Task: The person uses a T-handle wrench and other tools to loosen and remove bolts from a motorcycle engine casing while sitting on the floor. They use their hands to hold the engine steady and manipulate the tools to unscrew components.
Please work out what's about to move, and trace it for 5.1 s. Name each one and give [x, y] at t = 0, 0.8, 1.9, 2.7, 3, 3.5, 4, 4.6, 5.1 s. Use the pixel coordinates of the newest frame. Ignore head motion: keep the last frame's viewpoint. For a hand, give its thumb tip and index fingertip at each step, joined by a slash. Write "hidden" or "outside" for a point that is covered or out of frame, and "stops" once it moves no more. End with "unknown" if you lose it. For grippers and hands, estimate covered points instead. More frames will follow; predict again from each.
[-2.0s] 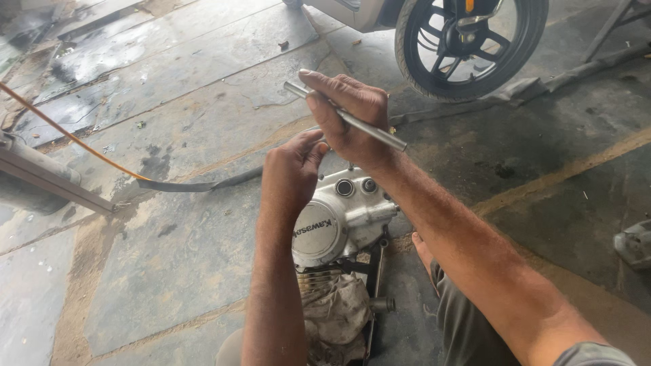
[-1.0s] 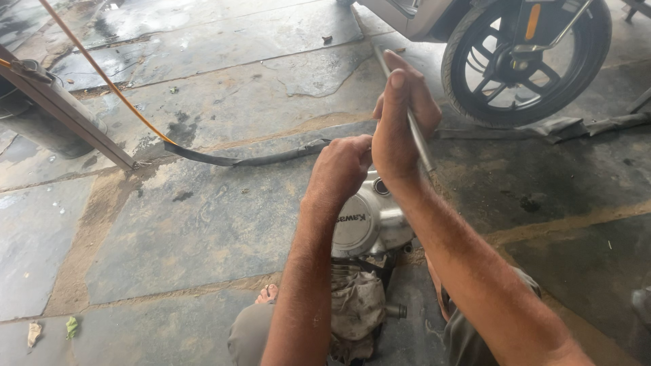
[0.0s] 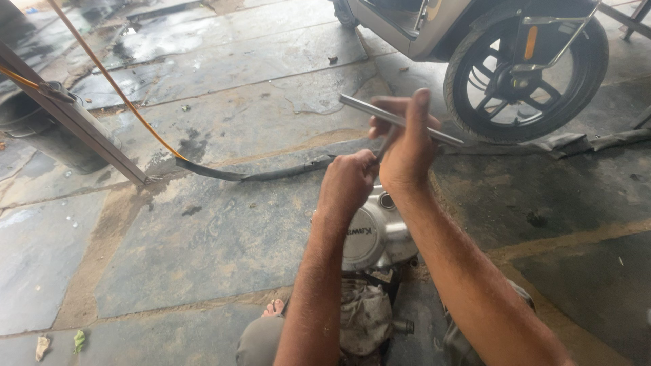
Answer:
steel T-handle wrench: [398, 123] [387, 139] [380, 144] [373, 139] [377, 142] [376, 137] [368, 130] [370, 170] [383, 154]
left hand: [376, 163]/[376, 167] [385, 164]/[385, 167] [379, 167]/[377, 165] [377, 168]/[370, 171] [373, 167]/[371, 171] [372, 157]/[369, 158] [362, 166]/[359, 159] [379, 182]/[371, 175] [381, 166]/[367, 173]
right hand: [426, 100]/[380, 111] [384, 91]/[389, 125] [381, 127]/[376, 118] [378, 143]/[370, 130] [355, 150]/[355, 143] [360, 151]/[365, 152] [363, 142]/[359, 140] [356, 158]/[370, 135] [367, 195]/[353, 128]

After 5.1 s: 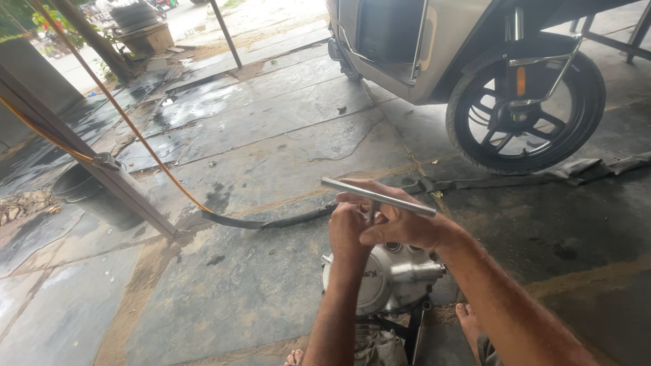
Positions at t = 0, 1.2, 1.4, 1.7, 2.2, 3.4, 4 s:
steel T-handle wrench: [376, 199] [374, 180] [376, 179] [373, 178] [366, 174] [369, 189] [366, 190]
left hand: [380, 209]/[368, 216] [380, 206]/[369, 199] [380, 210]/[372, 201] [371, 207]/[371, 205] [376, 203]/[372, 193] [381, 207]/[373, 210] [376, 207]/[357, 178]
right hand: [360, 240]/[345, 180] [364, 197]/[358, 190] [364, 192]/[370, 192] [353, 205]/[359, 174] [366, 194]/[355, 185] [409, 153]/[357, 177] [372, 201]/[356, 199]

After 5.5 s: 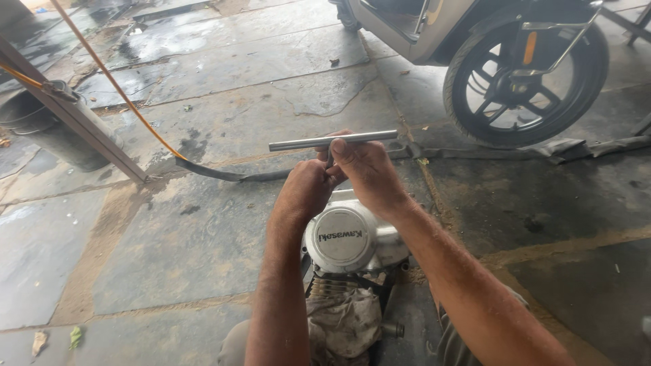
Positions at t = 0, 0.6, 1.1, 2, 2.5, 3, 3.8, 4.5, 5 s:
steel T-handle wrench: [333, 143] [335, 138] [335, 132] [349, 139] [321, 140] [309, 169] [316, 144] [311, 145] [342, 143]
left hand: [348, 170]/[336, 188] [346, 170]/[341, 180] [349, 167]/[341, 174] [342, 168]/[341, 171] [331, 164]/[334, 171] [333, 179]/[323, 167] [351, 155]/[346, 175] [343, 166]/[341, 162] [349, 172]/[347, 165]
right hand: [340, 144]/[322, 159] [335, 143]/[321, 153] [335, 136]/[322, 140] [377, 120]/[341, 138] [329, 151]/[319, 124] [325, 127]/[324, 133] outside [344, 169]/[329, 111] [313, 157]/[327, 158]

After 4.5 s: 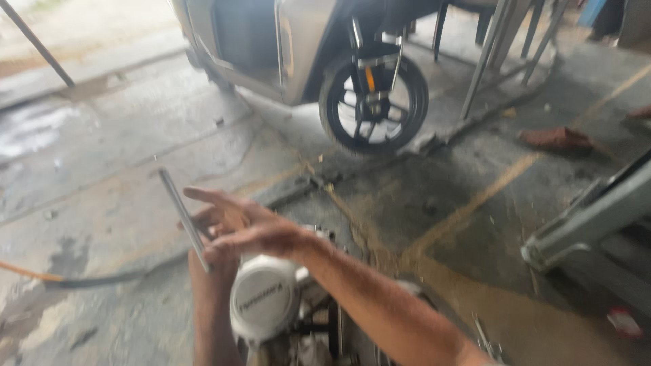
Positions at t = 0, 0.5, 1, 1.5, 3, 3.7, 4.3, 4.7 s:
steel T-handle wrench: [187, 224] [217, 213] [196, 199] [201, 206] [198, 214] [197, 209] [193, 210] [202, 218]
left hand: [229, 233]/[227, 229] [239, 236]/[234, 230] [223, 237]/[219, 235] [220, 232]/[216, 238] [219, 235]/[213, 241] [221, 240]/[210, 241] [223, 239]/[217, 237] [221, 238]/[221, 229]
right hand: [206, 252]/[184, 192] [181, 242]/[199, 237] [194, 221]/[190, 215] [187, 228]/[189, 211] [178, 249]/[176, 220] [193, 269]/[180, 198] [207, 232]/[185, 213] [183, 270]/[174, 203]

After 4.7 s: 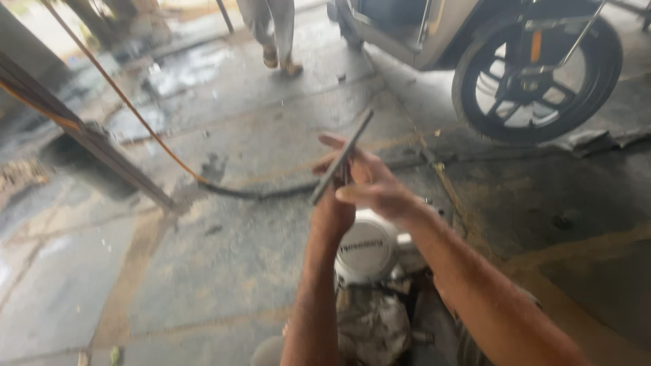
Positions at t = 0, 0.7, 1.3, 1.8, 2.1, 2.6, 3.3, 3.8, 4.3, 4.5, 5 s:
steel T-handle wrench: [343, 160] [356, 178] [338, 156] [344, 158] [342, 159] [356, 157] [358, 155] [350, 161] [328, 158] [342, 161] [346, 162]
left hand: [350, 183]/[350, 176] [361, 183]/[353, 187] [345, 181]/[348, 181] [355, 185]/[353, 182] [354, 186]/[353, 183] [353, 181]/[355, 177] [359, 184]/[353, 186] [349, 191]/[354, 186] [341, 190]/[340, 193] [345, 191]/[343, 177] [342, 197]/[349, 190]
right hand: [332, 196]/[326, 140] [329, 162]/[328, 157] [340, 194]/[318, 148] [333, 168]/[317, 135] [324, 169]/[325, 161] [347, 164]/[340, 150] [313, 163]/[385, 123] [326, 154]/[322, 137] [333, 182]/[330, 123] [332, 180]/[312, 152] [314, 184]/[326, 192]

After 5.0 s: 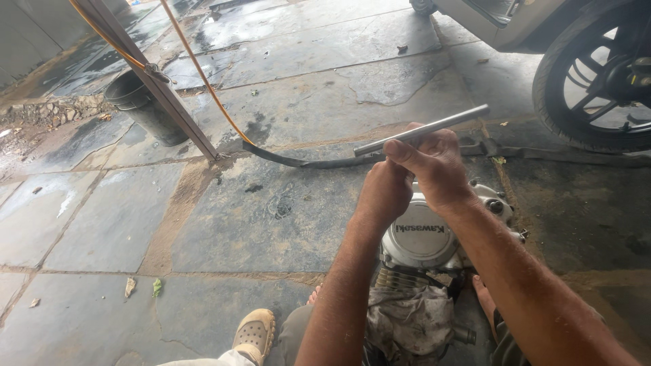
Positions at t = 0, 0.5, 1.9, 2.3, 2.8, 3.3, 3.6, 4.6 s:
steel T-handle wrench: [420, 132] [422, 132] [541, 115] [537, 113] [512, 114] [506, 119] [508, 125] [495, 114]
left hand: [402, 170]/[410, 163] [410, 170]/[413, 173] [396, 185]/[392, 177] [391, 189]/[386, 182] [411, 198]/[403, 188] [418, 196]/[408, 185] stops
right hand: [389, 149]/[395, 161] [393, 146]/[396, 124] [513, 110]/[502, 108] [509, 111]/[496, 108] [494, 113]/[475, 103] [530, 126]/[501, 122] [555, 108]/[504, 139] [545, 95]/[483, 129]

